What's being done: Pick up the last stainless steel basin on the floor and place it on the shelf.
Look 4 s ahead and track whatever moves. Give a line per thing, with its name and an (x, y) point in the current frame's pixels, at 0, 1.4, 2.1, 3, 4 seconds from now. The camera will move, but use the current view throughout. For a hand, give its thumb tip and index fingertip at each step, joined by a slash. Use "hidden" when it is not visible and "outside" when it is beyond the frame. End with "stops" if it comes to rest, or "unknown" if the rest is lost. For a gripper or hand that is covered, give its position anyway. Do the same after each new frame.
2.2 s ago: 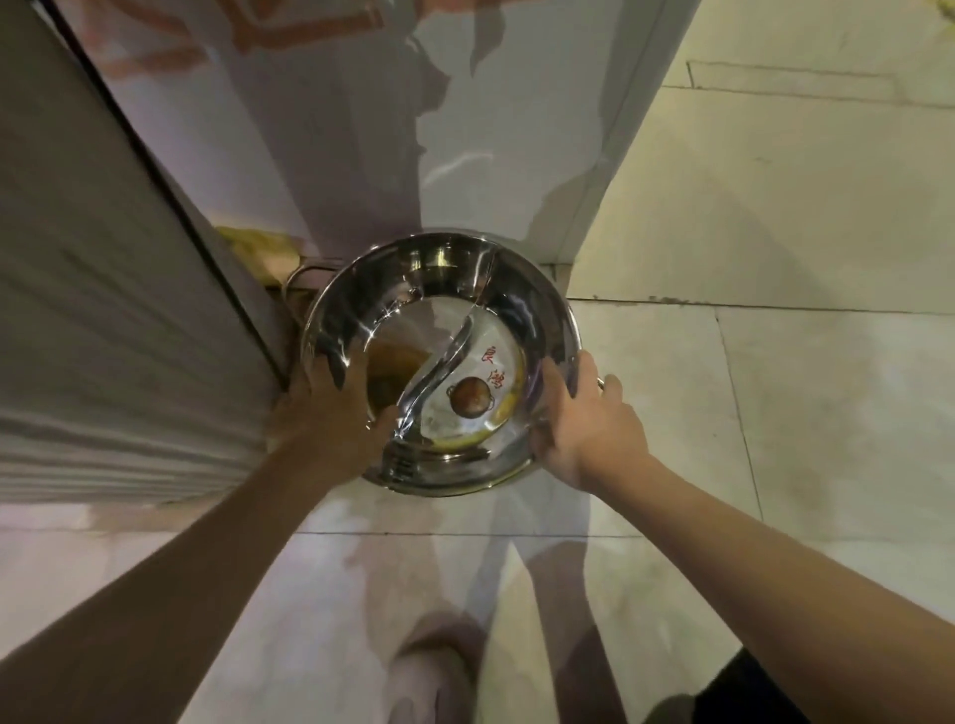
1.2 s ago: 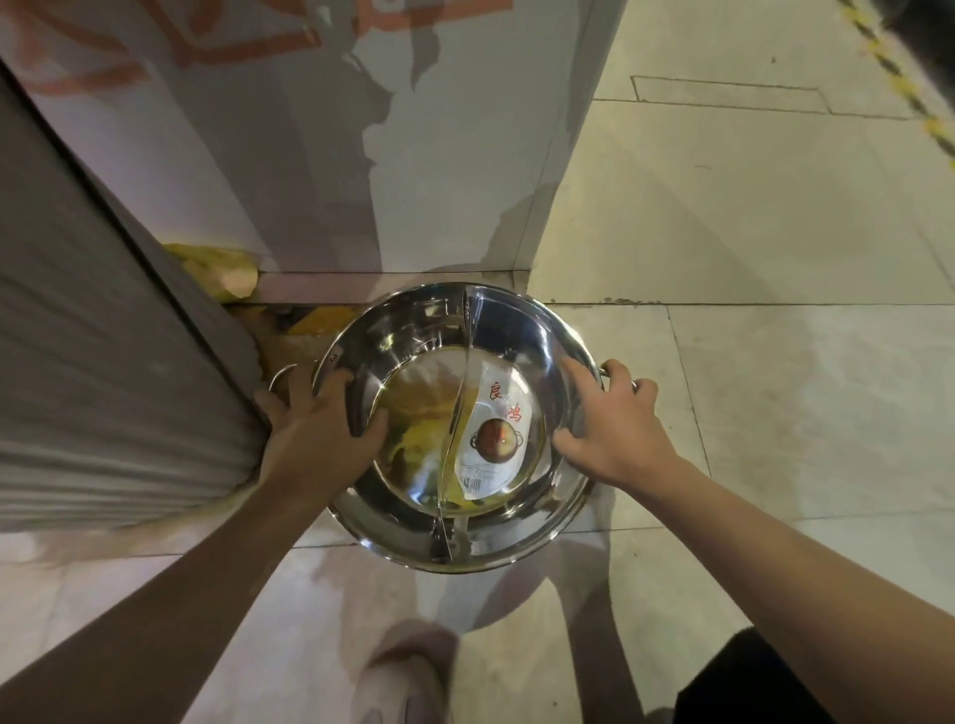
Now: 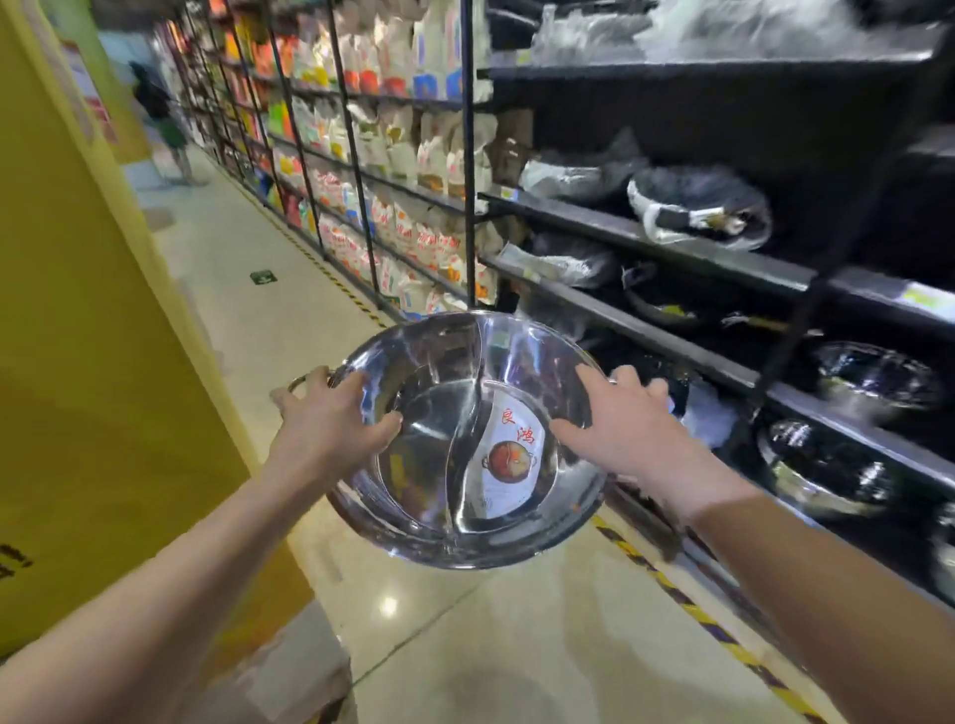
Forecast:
large divided steel basin with label: (467, 439) outside (858, 536) (743, 622) (740, 591)
left hand: (399, 410)/(364, 384) (933, 317)/(883, 309) (829, 482)/(799, 458) (726, 584)/(712, 562) (716, 604)/(700, 580)
right hand: (551, 417)/(580, 363) outside outside (796, 653)/(828, 667) (786, 613)/(820, 612)

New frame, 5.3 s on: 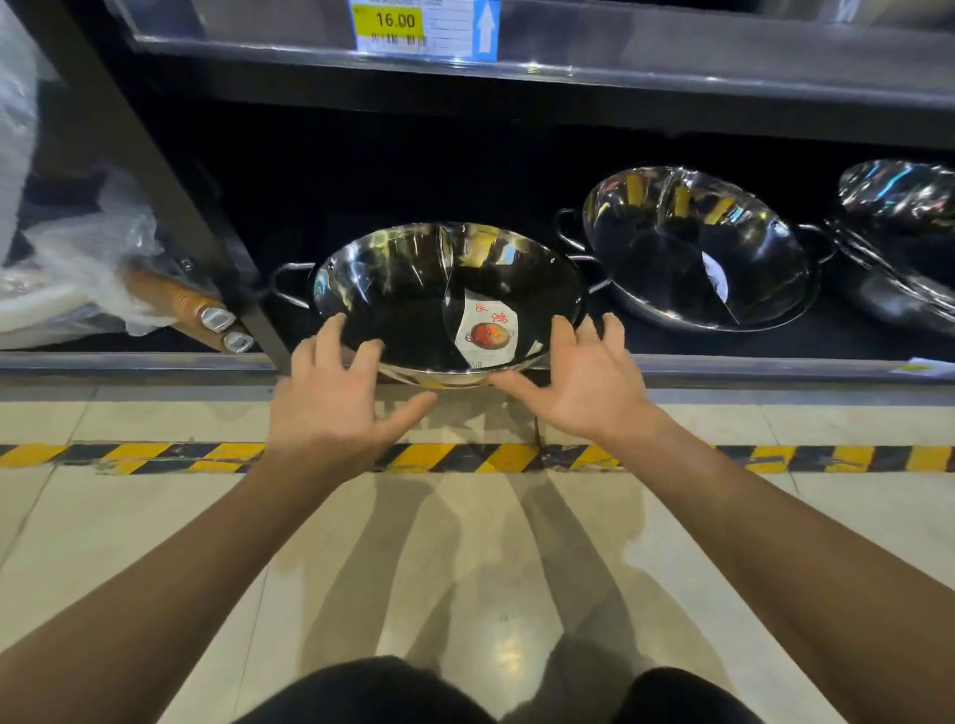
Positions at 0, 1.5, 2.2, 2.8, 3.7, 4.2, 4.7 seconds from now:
large divided steel basin with label: (448, 303) (404, 249) (404, 249) (404, 249) (404, 249) hidden hidden
smaller divided steel basin with label: (697, 249) (697, 249) (706, 244) (718, 252) outside stops
left hand: (427, 389)/(374, 345) (430, 363)/(407, 302) (617, 326)/(619, 274) (631, 347)/(659, 296) outside outside outside
right hand: (497, 369)/(559, 328) (532, 352)/(545, 293) (709, 346)/(726, 315) (768, 363)/(764, 317) outside outside outside

